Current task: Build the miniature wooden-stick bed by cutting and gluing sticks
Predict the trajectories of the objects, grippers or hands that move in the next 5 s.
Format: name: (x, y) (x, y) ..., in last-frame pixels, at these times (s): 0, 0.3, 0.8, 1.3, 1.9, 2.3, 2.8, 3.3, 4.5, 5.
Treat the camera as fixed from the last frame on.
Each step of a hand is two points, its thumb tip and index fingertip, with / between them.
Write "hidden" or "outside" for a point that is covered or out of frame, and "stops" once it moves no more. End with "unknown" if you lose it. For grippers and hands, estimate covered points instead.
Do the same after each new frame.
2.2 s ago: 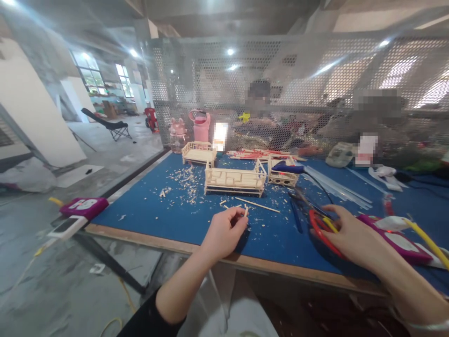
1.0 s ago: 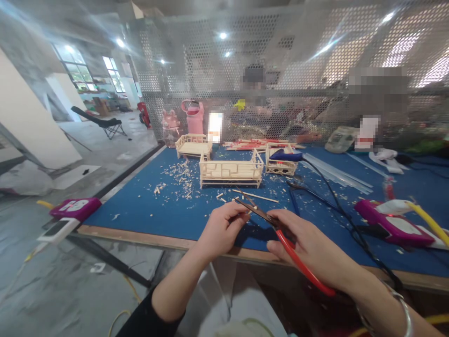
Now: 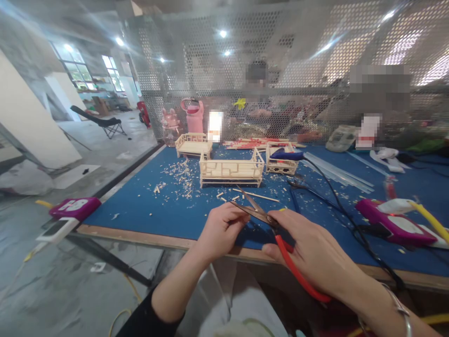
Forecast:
scissors with red and yellow handles: (276, 230) (287, 220) (268, 227) (263, 225) (262, 226) (263, 227) (265, 228) (290, 215) (308, 199) (308, 199)
short wooden stick piece: (249, 213) (239, 206) (238, 202) (243, 207) (243, 208) (244, 208) (245, 211) (239, 202) (247, 170) (243, 165)
left hand: (248, 217)/(260, 220) (246, 207)/(242, 209) (237, 201)/(228, 205) (246, 213)/(248, 206) (245, 212)/(248, 207) (244, 213)/(247, 209) (245, 216)/(251, 214) (244, 206)/(240, 204) (240, 154)/(240, 137) (242, 166)/(249, 147)
right hand: (266, 241)/(267, 226) (272, 221)/(271, 225) (252, 235)/(259, 216) (249, 235)/(254, 223) (246, 238)/(251, 220) (247, 240)/(252, 218) (249, 234)/(254, 222) (277, 217)/(284, 212) (246, 169)/(244, 172) (245, 169)/(239, 170)

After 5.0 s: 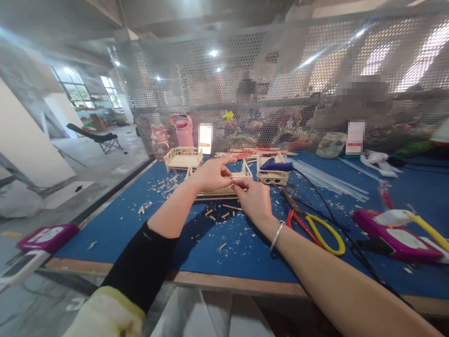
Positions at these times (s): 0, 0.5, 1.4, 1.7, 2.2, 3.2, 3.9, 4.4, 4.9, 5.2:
scissors with red and yellow handles: (301, 217) (301, 217) (301, 217) (301, 217) (301, 217) (301, 217) (301, 217) (301, 217) (309, 220) (316, 258)
short wooden stick piece: (233, 181) (249, 177) (236, 186) (236, 186) (235, 184) (236, 185) (243, 181) (247, 235) (232, 224) (238, 223)
left hand: (231, 182)/(238, 161) (235, 180)/(237, 159) (233, 178)/(236, 158) (234, 173)/(235, 158) (236, 181)/(242, 167) (237, 180)/(243, 163) (222, 162)/(225, 162) (247, 227)/(251, 240) (235, 228)/(244, 229) (238, 229)/(244, 239)
right hand: (234, 185)/(229, 185) (247, 177)/(248, 175) (239, 189)/(234, 192) (239, 188)/(235, 193) (238, 190)/(235, 192) (239, 188)/(235, 191) (242, 182)/(239, 186) (257, 234)/(258, 236) (308, 232)/(310, 213) (316, 277)/(291, 246)

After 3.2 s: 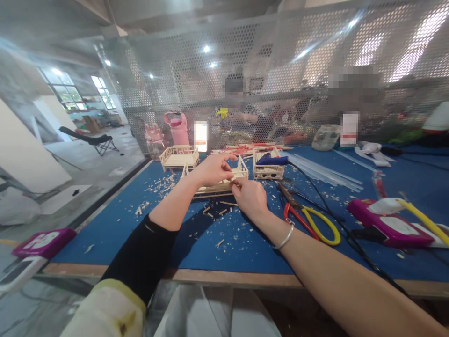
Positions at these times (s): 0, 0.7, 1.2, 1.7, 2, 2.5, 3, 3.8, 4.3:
scissors with red and yellow handles: (297, 210) (297, 210) (297, 210) (305, 212) (310, 245) (267, 245) (270, 228) (267, 238) (267, 238)
dark blue-handled cutting pliers: (293, 191) (293, 191) (293, 191) (293, 191) (293, 191) (293, 191) (293, 191) (298, 165) (297, 188)
short wooden stick piece: (232, 182) (239, 178) (244, 231) (229, 220) (234, 220) (237, 224) (218, 214) (229, 217) (275, 235)
left hand: (232, 176)/(238, 160) (216, 159)/(220, 160) (244, 223)/(248, 235) (232, 224)/(241, 225) (235, 225)/(241, 235) (237, 233)/(236, 257) (219, 218)/(226, 224) (229, 223)/(237, 230) (277, 240)/(285, 259)
right hand: (235, 184)/(231, 188) (237, 179)/(234, 183) (254, 229)/(255, 231) (304, 225)/(305, 206) (312, 268)/(287, 239) (273, 265)/(247, 235) (278, 219)/(274, 215) (313, 178)/(321, 176) (302, 221)/(295, 208)

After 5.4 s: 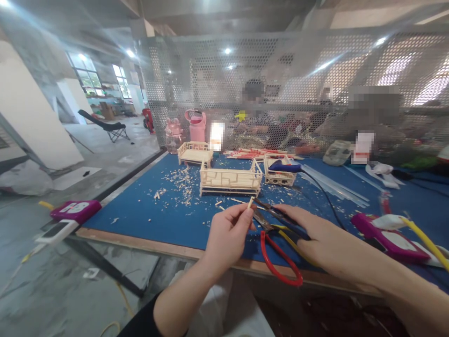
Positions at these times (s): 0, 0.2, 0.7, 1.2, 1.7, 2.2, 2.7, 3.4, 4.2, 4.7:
scissors with red and yellow handles: (271, 235) (271, 235) (271, 235) (271, 235) (271, 235) (271, 235) (271, 235) (271, 235) (282, 234) (290, 213)
dark blue-handled cutting pliers: (276, 214) (275, 216) (271, 218) (277, 219) (300, 201) (306, 198) (313, 195) stops
short wooden stick piece: (250, 203) (255, 205) (256, 207) (259, 209) (240, 211) (259, 162) (248, 181) (245, 182) hidden hidden
left hand: (253, 209)/(260, 213) (257, 212)/(262, 225) (255, 214)/(256, 233) (260, 214)/(260, 231) (246, 213)/(250, 217) (260, 164)/(257, 169) (241, 157)/(245, 146) (243, 176)/(255, 160) (233, 185)/(245, 170) (231, 183)/(243, 171)
right hand: (290, 236)/(267, 208) (285, 236)/(263, 207) (281, 233)/(267, 222) (285, 235)/(279, 237) (296, 202)/(304, 190) (253, 169)/(249, 169) (247, 182)/(245, 186) (248, 184)/(242, 186) (290, 254)/(270, 236) (281, 206)/(273, 206)

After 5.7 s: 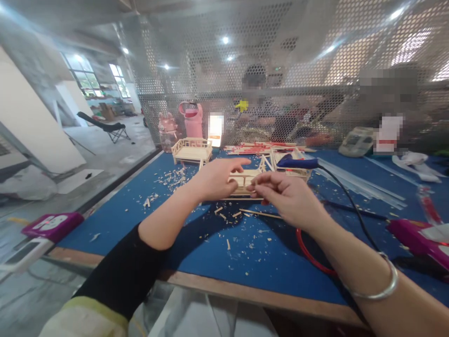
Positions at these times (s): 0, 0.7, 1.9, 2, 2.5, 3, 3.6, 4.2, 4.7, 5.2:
short wooden stick piece: (251, 185) (250, 182) (293, 163) (289, 164) (279, 173) (277, 190) (259, 183) (258, 184) (267, 182) (261, 186)
left hand: (231, 181)/(250, 163) (248, 180)/(263, 158) (254, 178)/(267, 164) (255, 178)/(267, 164) (258, 178)/(268, 165) (257, 179)/(267, 164) (257, 179)/(268, 164) (256, 179)/(267, 165) (256, 177)/(265, 159) (257, 176)/(267, 155)
right hand: (254, 185)/(251, 185) (253, 184)/(249, 188) (295, 159)/(289, 172) (294, 160)/(287, 173) (285, 173)/(280, 179) (279, 195)/(277, 193) (264, 188)/(257, 192) (262, 188)/(256, 192) (273, 184)/(267, 188) (265, 187)/(261, 195)

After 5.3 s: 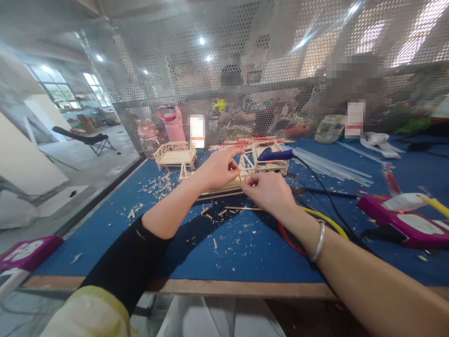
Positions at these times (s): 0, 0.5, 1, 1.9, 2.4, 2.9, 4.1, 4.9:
dark blue-handled cutting pliers: (304, 193) (304, 193) (304, 193) (304, 193) (304, 193) (308, 198) (337, 279) (280, 240)
short wooden stick piece: (242, 183) (250, 174) (260, 165) (243, 183) (255, 228) (253, 238) (229, 231) (238, 221)
left hand: (238, 173)/(245, 152) (237, 174)/(247, 152) (238, 173)/(247, 151) (239, 169)/(247, 154) (255, 234)/(254, 248) (250, 241)/(248, 262) (238, 232)/(244, 253) (240, 229)/(250, 224)
right hand: (248, 185)/(247, 192) (256, 197)/(258, 201) (263, 167)/(267, 175) (246, 189)/(243, 193) (261, 226)/(260, 231) (320, 206)/(312, 204) (348, 291)/(338, 283) (303, 263)/(264, 214)

